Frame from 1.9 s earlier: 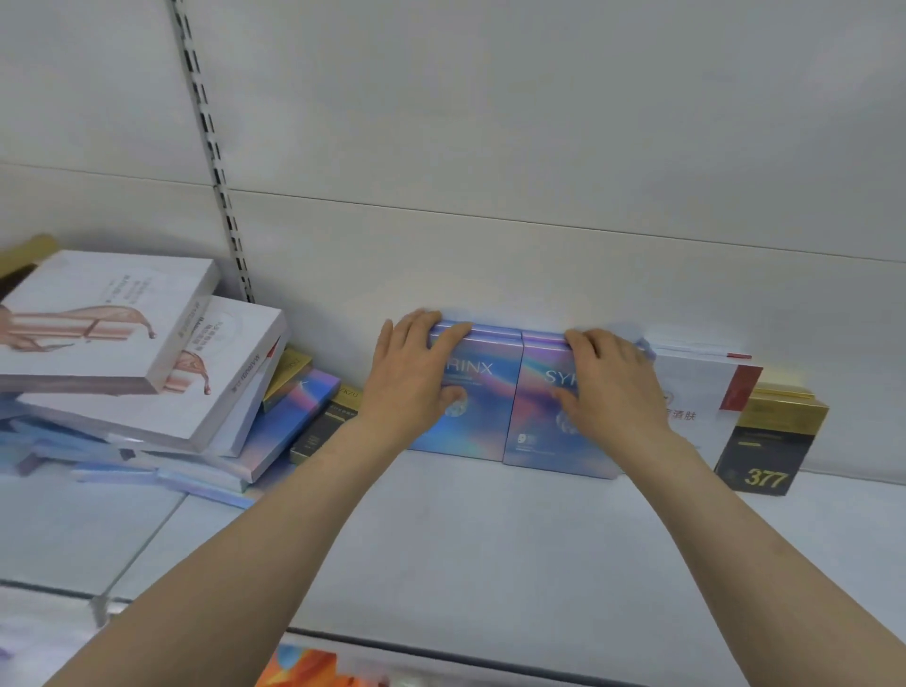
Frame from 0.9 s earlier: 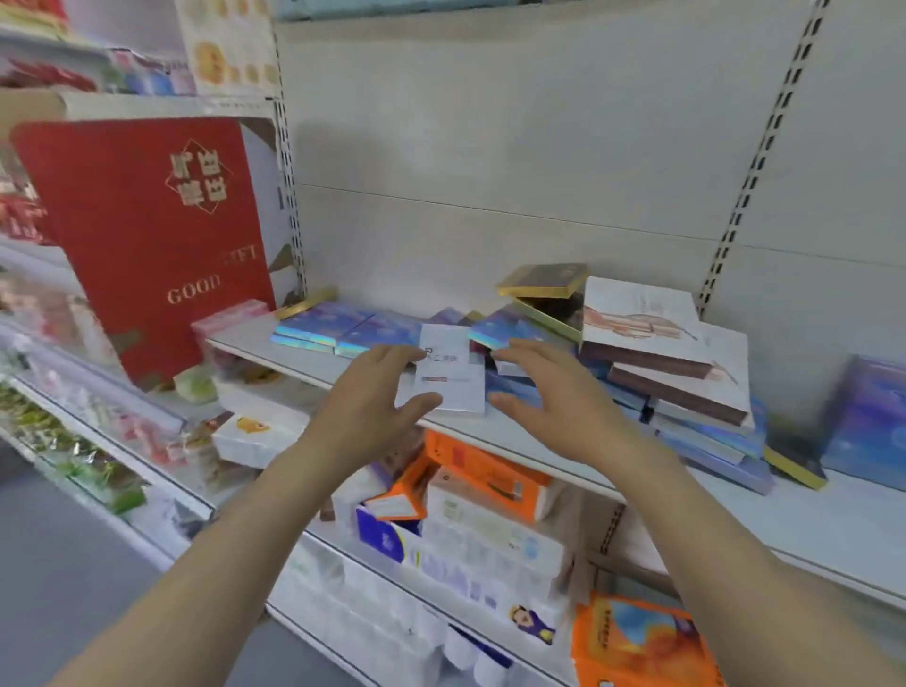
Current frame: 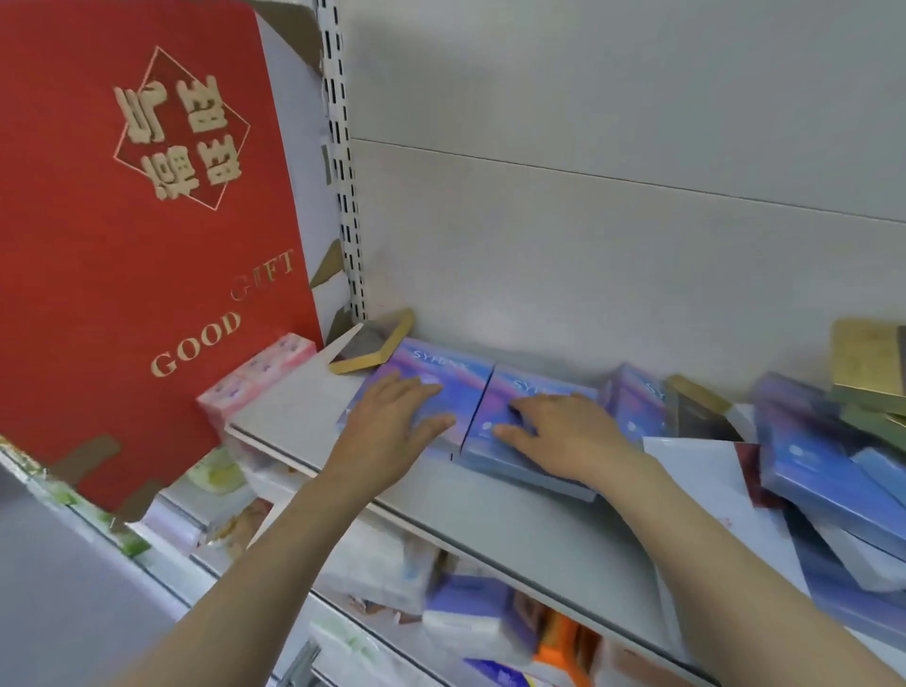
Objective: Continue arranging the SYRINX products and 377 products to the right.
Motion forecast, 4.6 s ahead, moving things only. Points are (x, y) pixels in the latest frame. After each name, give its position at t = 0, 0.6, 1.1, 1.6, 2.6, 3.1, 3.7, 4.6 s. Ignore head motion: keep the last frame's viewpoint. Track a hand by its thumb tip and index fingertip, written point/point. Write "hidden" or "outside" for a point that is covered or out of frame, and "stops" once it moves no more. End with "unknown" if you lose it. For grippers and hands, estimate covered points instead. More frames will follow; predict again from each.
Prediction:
black and gold 377 box: (372, 343) (372, 343) (379, 348) (395, 367) (513, 367) outside hidden hidden
iridescent blue SYRINX box: (428, 390) (428, 390) (428, 390) (428, 390) (362, 371) (695, 571) outside outside
left hand: (452, 417)/(436, 388) (394, 369)/(396, 347) (360, 398)/(384, 368) (356, 354)/(344, 326) (321, 372)/(314, 351) (608, 571)/(584, 525) outside outside
right hand: (497, 423)/(522, 425) (422, 391)/(445, 384) (379, 341)/(430, 330) (371, 363)/(433, 312) (498, 368)/(521, 356) outside unknown

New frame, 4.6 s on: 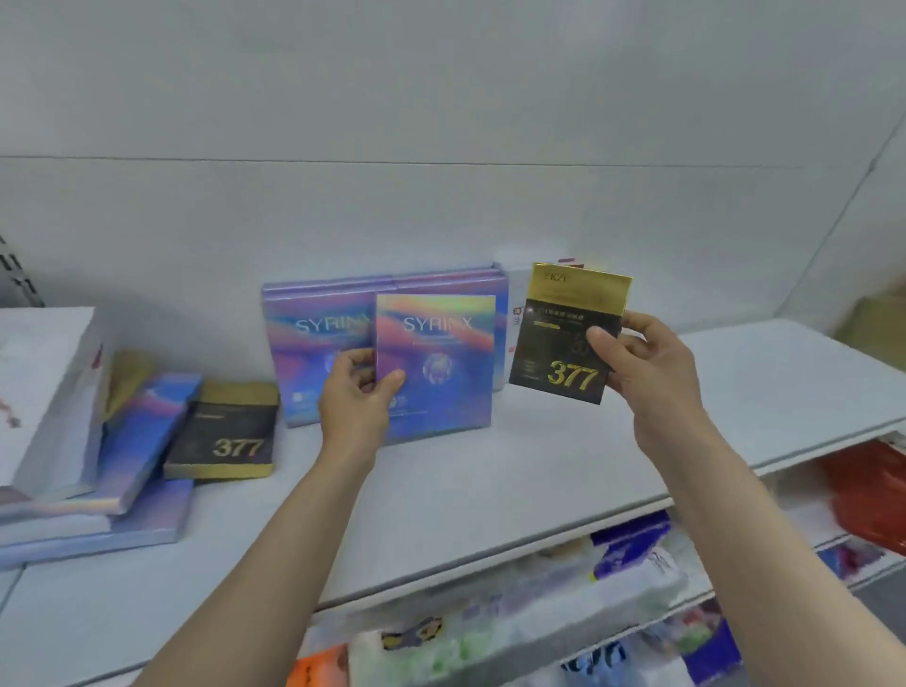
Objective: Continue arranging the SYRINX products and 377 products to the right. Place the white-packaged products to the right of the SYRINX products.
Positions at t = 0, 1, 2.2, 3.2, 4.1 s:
black and gold 377 box: (569, 333) (606, 290) (694, 292) (650, 308) (716, 387)
iridescent blue SYRINX box: (435, 364) (480, 343) (458, 346) stops
left hand: (399, 373)/(379, 356) (512, 334)/(485, 261) (593, 310)/(576, 252) (590, 329)/(576, 283) outside
right hand: (590, 332)/(603, 318) (601, 289)/(599, 275) (695, 289)/(693, 277) (639, 319)/(640, 317) (190, 457)/(161, 377)

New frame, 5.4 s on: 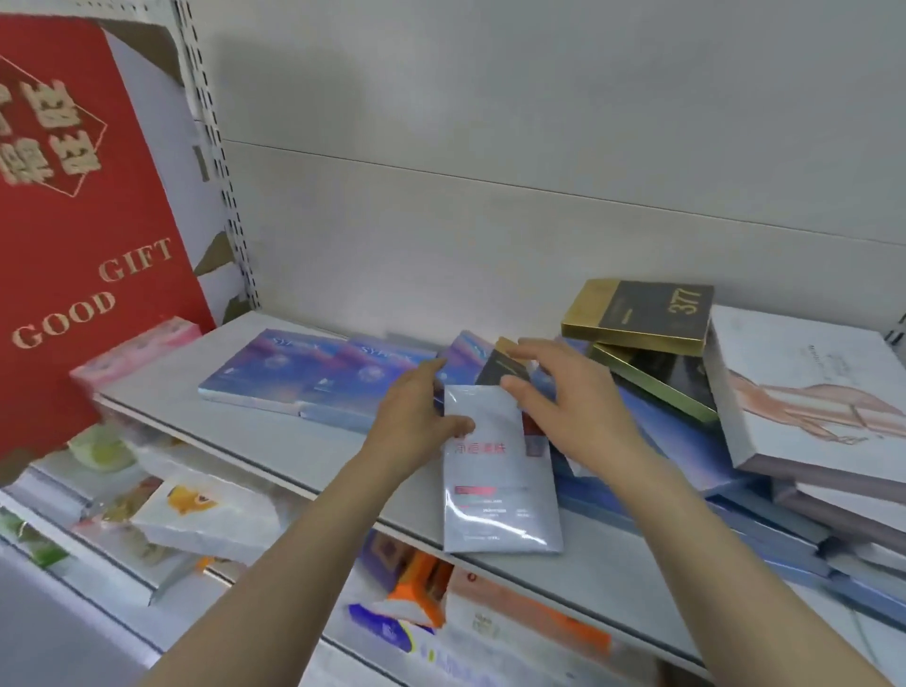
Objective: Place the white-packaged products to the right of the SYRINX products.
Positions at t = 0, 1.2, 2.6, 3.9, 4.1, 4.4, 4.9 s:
iridescent blue SYRINX box: (272, 368) (236, 377) (468, 532) outside outside outside outside
white box with red corner: (498, 469) (223, 393) outside outside outside outside outside
left hand: (476, 423)/(444, 359) (219, 422)/(233, 397) (398, 637)/(375, 618) outside outside outside outside
right hand: (505, 376)/(507, 343) (306, 372)/(316, 369) outside outside outside outside outside

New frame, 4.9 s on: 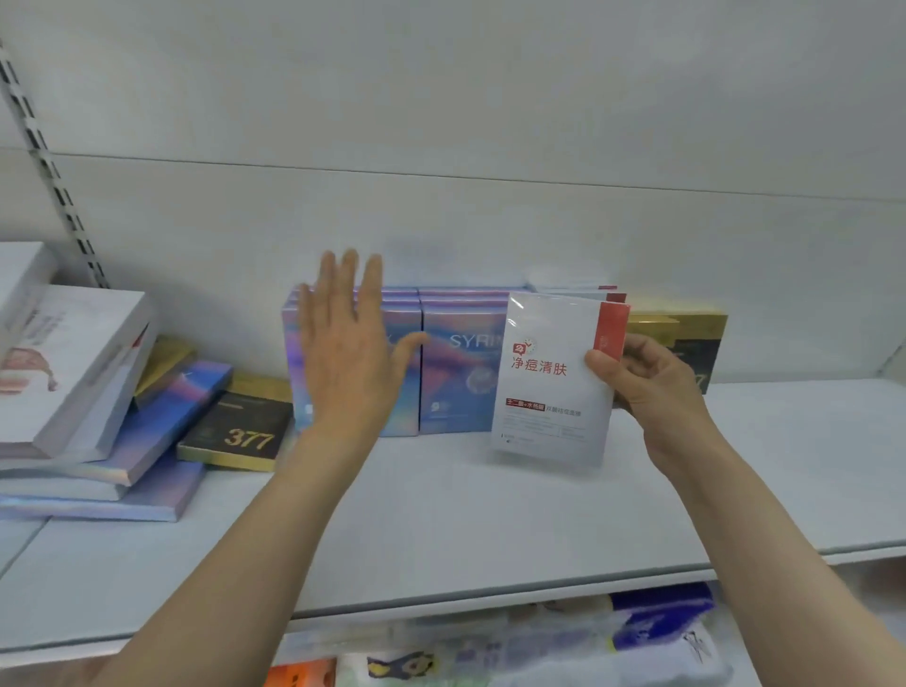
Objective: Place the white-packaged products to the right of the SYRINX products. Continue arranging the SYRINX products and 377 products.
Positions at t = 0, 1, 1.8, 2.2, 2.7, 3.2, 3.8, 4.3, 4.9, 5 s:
white box with red corner: (558, 380) (581, 361) (581, 360) (583, 345) stops
left hand: (421, 331)/(372, 263) (480, 366)/(455, 293) (487, 345)/(459, 272) (223, 332)/(184, 255) unknown
right hand: (589, 352)/(596, 337) (604, 335)/(622, 319) (598, 334)/(647, 305) (361, 290)/(357, 243) outside outside outside outside outside outside

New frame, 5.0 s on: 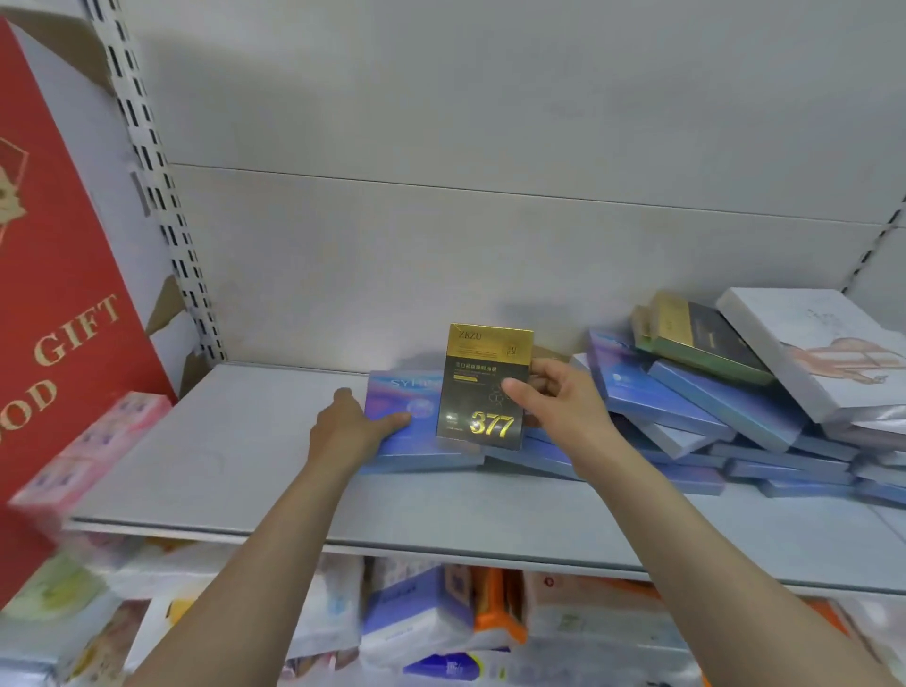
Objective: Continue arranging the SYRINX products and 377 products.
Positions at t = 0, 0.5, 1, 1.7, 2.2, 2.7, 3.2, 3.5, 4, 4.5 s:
iridescent blue SYRINX box: (418, 418) (408, 419) (366, 439) (829, 494) outside outside outside outside outside outside
black and gold 377 box: (484, 387) (485, 403) (473, 402) outside outside outside outside outside outside outside
left hand: (408, 414)/(354, 402) (376, 430)/(351, 454) (328, 471)/(319, 455) (792, 539)/(770, 498) outside outside outside outside outside outside
right hand: (504, 383)/(505, 369) (504, 399)/(505, 385) (496, 398)/(496, 380) outside outside outside outside outside outside outside

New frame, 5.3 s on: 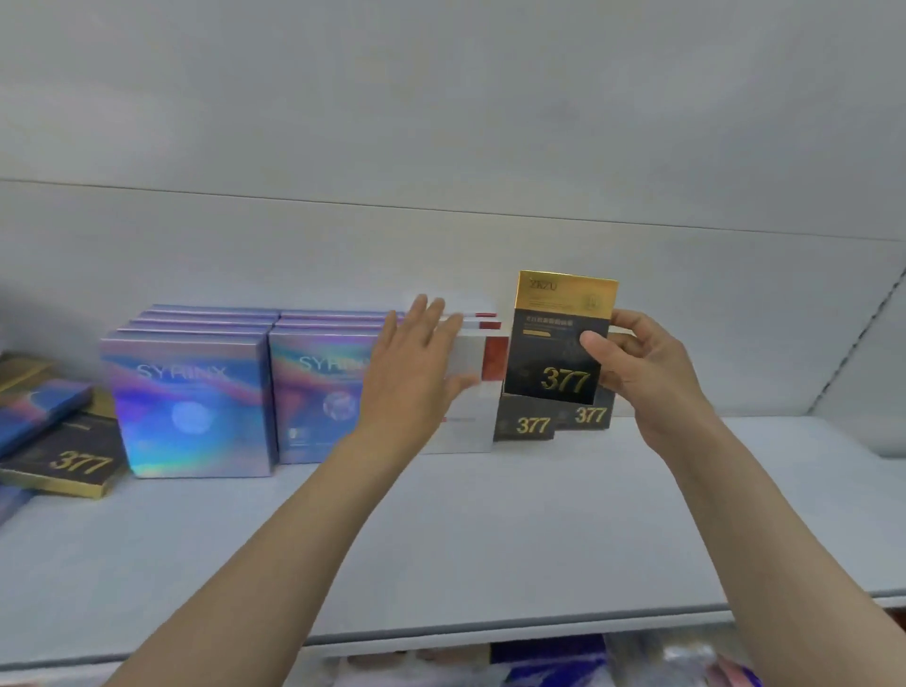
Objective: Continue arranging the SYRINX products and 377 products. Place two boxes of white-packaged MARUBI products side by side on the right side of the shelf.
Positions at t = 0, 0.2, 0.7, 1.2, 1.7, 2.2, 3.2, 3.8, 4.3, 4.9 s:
black and gold 377 box: (559, 337) (608, 357) (602, 387) (593, 392) (592, 391) (584, 398) stops
left hand: (475, 369)/(456, 308) (509, 370)/(483, 306) (492, 377)/(474, 313) (493, 377)/(475, 314) (496, 375)/(477, 312) (355, 355)/(332, 281) outside outside outside outside
right hand: (585, 333)/(590, 315) (630, 354)/(633, 336) (618, 384)/(621, 366) (593, 384)/(614, 359) (571, 400)/(606, 369) (460, 318)/(478, 284) outside outside outside outside

